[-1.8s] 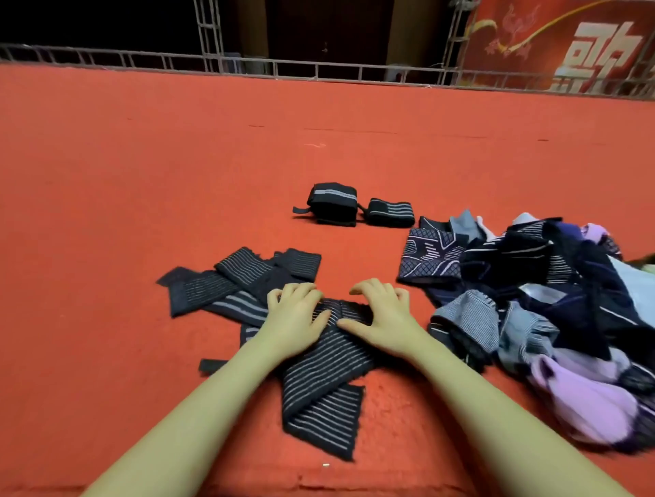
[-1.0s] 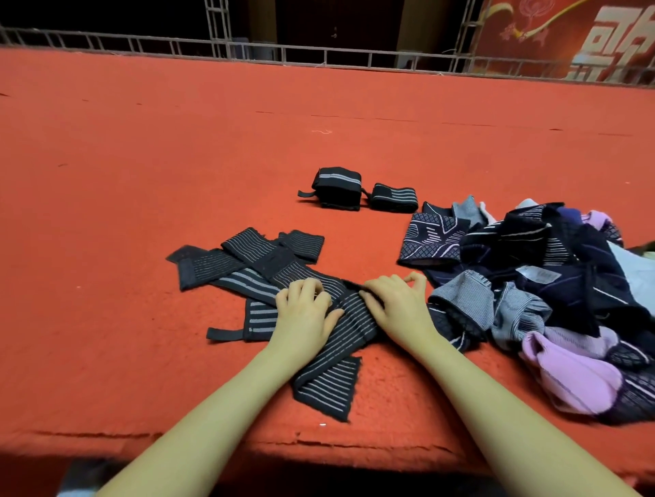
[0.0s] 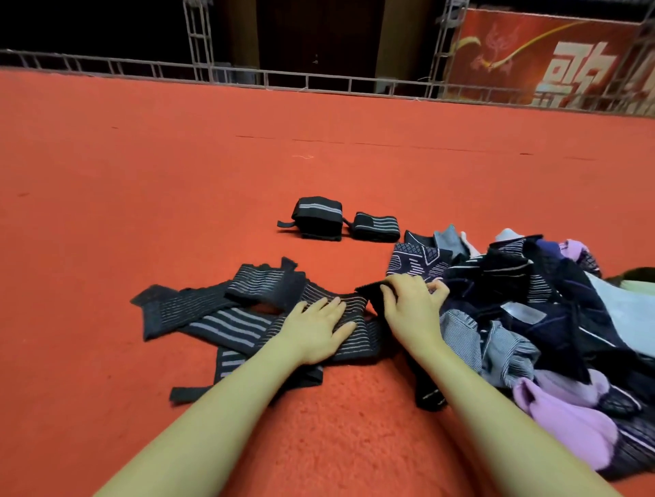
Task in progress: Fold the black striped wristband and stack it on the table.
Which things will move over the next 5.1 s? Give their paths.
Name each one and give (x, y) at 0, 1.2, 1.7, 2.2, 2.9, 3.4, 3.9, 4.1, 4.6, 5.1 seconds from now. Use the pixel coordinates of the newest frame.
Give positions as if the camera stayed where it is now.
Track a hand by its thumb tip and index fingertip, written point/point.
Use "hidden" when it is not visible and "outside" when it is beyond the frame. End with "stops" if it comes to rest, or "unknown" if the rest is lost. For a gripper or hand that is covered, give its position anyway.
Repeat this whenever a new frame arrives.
black pinstriped wristband: (351, 333) (406, 307) (382, 333) (378, 334) (352, 333) (371, 324) (343, 330) (320, 337) (342, 330) (342, 321)
left hand: (352, 322)/(346, 297) (363, 330)/(357, 305) (338, 318)/(326, 307) (289, 343)/(284, 330) (335, 338)/(332, 307) (363, 357)/(366, 320) (326, 340)/(320, 338) (313, 342)/(305, 346) (335, 322)/(301, 319) (333, 332)/(314, 295)
right hand: (386, 286)/(382, 291) (497, 257)/(495, 247) (441, 259)/(436, 245) (314, 323)/(311, 322) (381, 342)/(402, 332) (401, 309)/(404, 308) (350, 310)/(358, 319) (317, 318)/(331, 335) (359, 325)/(375, 330) (353, 326)/(370, 327)

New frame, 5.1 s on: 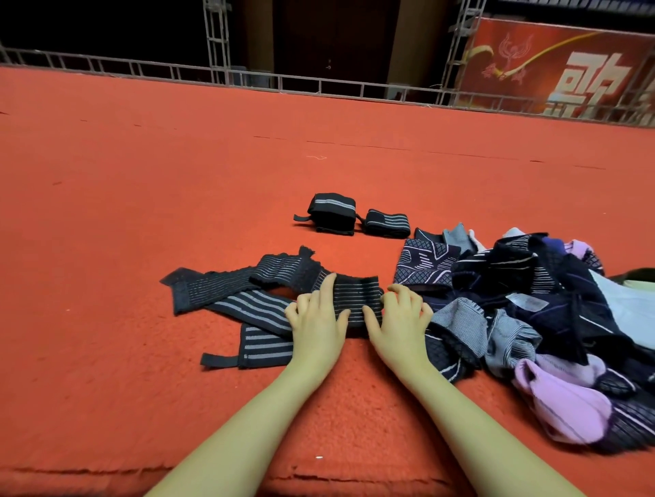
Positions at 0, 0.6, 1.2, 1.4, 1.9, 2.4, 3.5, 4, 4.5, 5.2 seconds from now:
black pinstriped wristband: (357, 301) (380, 224) (389, 218) (386, 217) stops
black pinstriped wristband: (305, 275) (305, 275) (305, 275) (305, 275) (305, 275) (335, 295) (362, 307) (328, 309) (324, 309) (309, 307)
left hand: (348, 312)/(331, 277) (358, 236)/(351, 207) (372, 229)/(371, 211) (377, 218)/(372, 216) (371, 219)/(371, 202) (329, 280)/(325, 262) (349, 295)/(332, 310) (291, 319)/(270, 306) (270, 315)/(269, 302) (267, 313)/(270, 315)
right hand: (367, 307)/(382, 311) (384, 233)/(399, 235) (392, 221)/(406, 216) (389, 222)/(393, 215) (386, 216)/(390, 204) (352, 283)/(363, 280) (396, 280)/(395, 288) (316, 312)/(316, 304) (321, 318)/(319, 297) (308, 310)/(306, 294)

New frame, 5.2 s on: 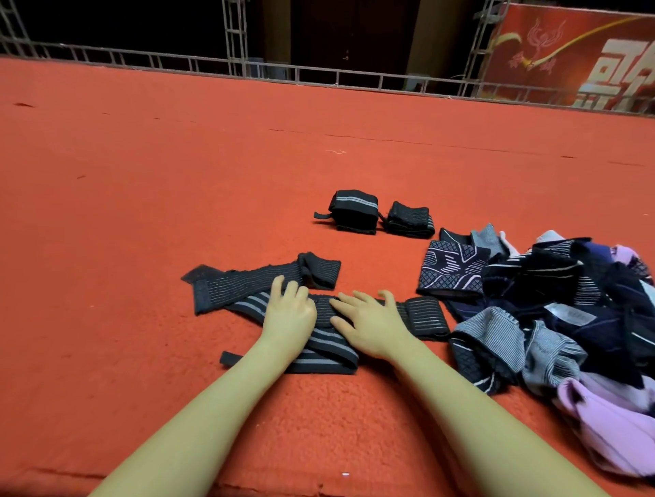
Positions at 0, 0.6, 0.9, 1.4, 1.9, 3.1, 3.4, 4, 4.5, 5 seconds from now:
black pinstriped wristband: (333, 310) (338, 313) (352, 314) (371, 316) (389, 302) (379, 302) (331, 305) (377, 305) (375, 306) (389, 301)
gray and black knit sleeve: (489, 345) (489, 345) (489, 345) (489, 345) (489, 345) (421, 338) (437, 331) (428, 350) (476, 340) (476, 340)
left hand: (289, 315)/(291, 317) (249, 303)/(254, 287) (310, 297)/(297, 293) (388, 335)/(386, 310) (421, 317)/(416, 285) (314, 310)/(315, 297) (310, 305)/(314, 291) (383, 317)/(379, 294) (382, 316)/(380, 295) (383, 313)/(379, 290)
right hand: (332, 314)/(329, 297) (332, 308)/(323, 299) (383, 309)/(401, 297) (422, 316)/(424, 325) (499, 237)/(491, 243) (320, 291)/(326, 304) (338, 290)/(345, 300) (420, 320)/(432, 324) (407, 296)/(421, 300) (430, 293)/(429, 287)

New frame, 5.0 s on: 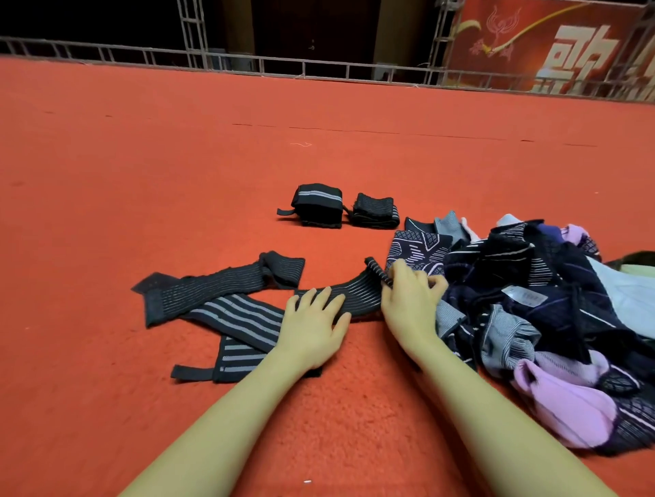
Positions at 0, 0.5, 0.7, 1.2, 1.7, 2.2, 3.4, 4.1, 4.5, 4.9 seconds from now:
black pinstriped wristband: (353, 297) (326, 304) (330, 296) (337, 301) (350, 240) (375, 191) (375, 202) stops
black pinstriped wristband: (225, 283) (225, 283) (225, 283) (225, 283) (225, 283) (225, 283) (220, 284) (221, 289) (270, 266) (359, 275)
black wrap with wide gray stripes: (248, 330) (248, 330) (248, 330) (248, 330) (248, 330) (248, 330) (248, 330) (248, 330) (248, 330) (256, 300)
left hand: (346, 310)/(342, 287) (310, 310)/(310, 304) (303, 306)/(304, 301) (330, 326)/(308, 317) (334, 258)/(327, 228) (362, 209)/(357, 188) (281, 261)/(276, 250) (253, 273)/(254, 265) (278, 272)/(276, 254) (354, 287)/(350, 267)
right hand: (393, 286)/(392, 280) (328, 300)/(329, 301) (315, 302)/(320, 302) (352, 323)/(365, 306) (361, 253)/(367, 223) (388, 188)/(387, 176) (302, 264)/(304, 256) (281, 271)/(280, 271) (346, 237)/(342, 247) (417, 235)/(412, 228)

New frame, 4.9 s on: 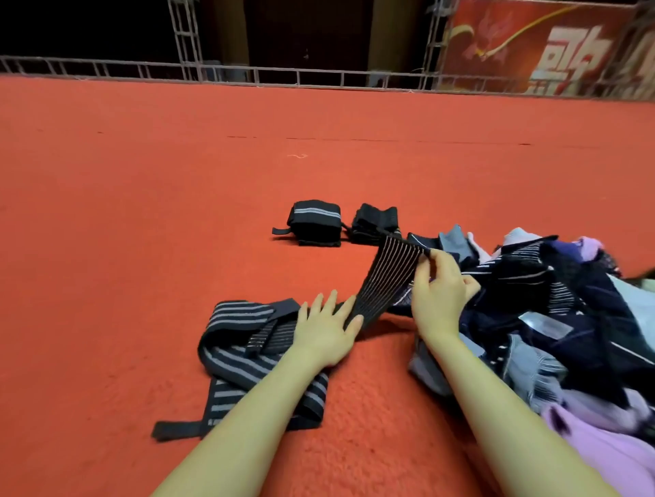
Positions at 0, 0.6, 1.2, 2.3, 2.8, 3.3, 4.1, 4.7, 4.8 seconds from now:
black pinstriped wristband: (363, 305) (369, 336) (352, 329) (342, 331) (341, 334) (325, 314) (367, 296) (370, 321) (381, 322)
black wrap with wide gray stripes: (246, 364) (276, 387) (270, 382) (245, 392) (241, 391) (246, 371) stops
left hand: (358, 315)/(353, 292) (313, 323)/(304, 302) (278, 310)/(276, 303) (253, 318)/(258, 297) (256, 328)/(263, 306) (259, 323)/(260, 303) (377, 296)/(354, 267) (312, 282)/(315, 268) (315, 278)/(318, 269)
right hand: (427, 260)/(420, 252) (390, 284)/(374, 252) (323, 335)/(313, 311) (252, 366)/(282, 305) (251, 345)/(279, 334) (337, 290)/(338, 292) (383, 266)/(375, 239) (416, 247)/(411, 244) (437, 233)/(432, 230)

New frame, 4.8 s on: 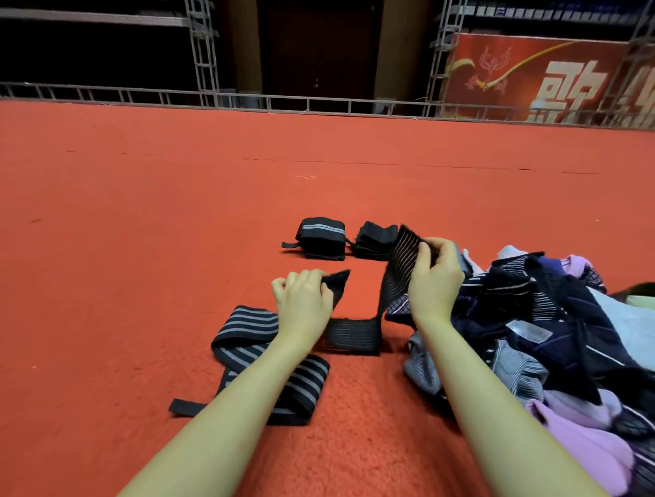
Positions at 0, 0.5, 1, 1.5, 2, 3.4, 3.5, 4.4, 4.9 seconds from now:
black pinstriped wristband: (377, 323) (438, 304) (365, 324) (385, 317) (381, 322) (365, 315) (365, 315) (376, 211) (377, 226)
left hand: (319, 284)/(321, 277) (357, 285)/(354, 283) (322, 335)/(323, 324) (323, 326)/(325, 314) (356, 337)/(351, 312) (355, 325)/(355, 305) (354, 321)/(354, 299) (362, 216)/(366, 204) (370, 230)/(367, 217)
right hand: (427, 244)/(422, 242) (510, 209)/(503, 204) (369, 273)/(367, 274) (343, 315)/(338, 310) (430, 335)/(428, 322) (377, 319)/(382, 298) (377, 330)/(380, 306) (390, 219)/(387, 210) (384, 232)/(384, 224)

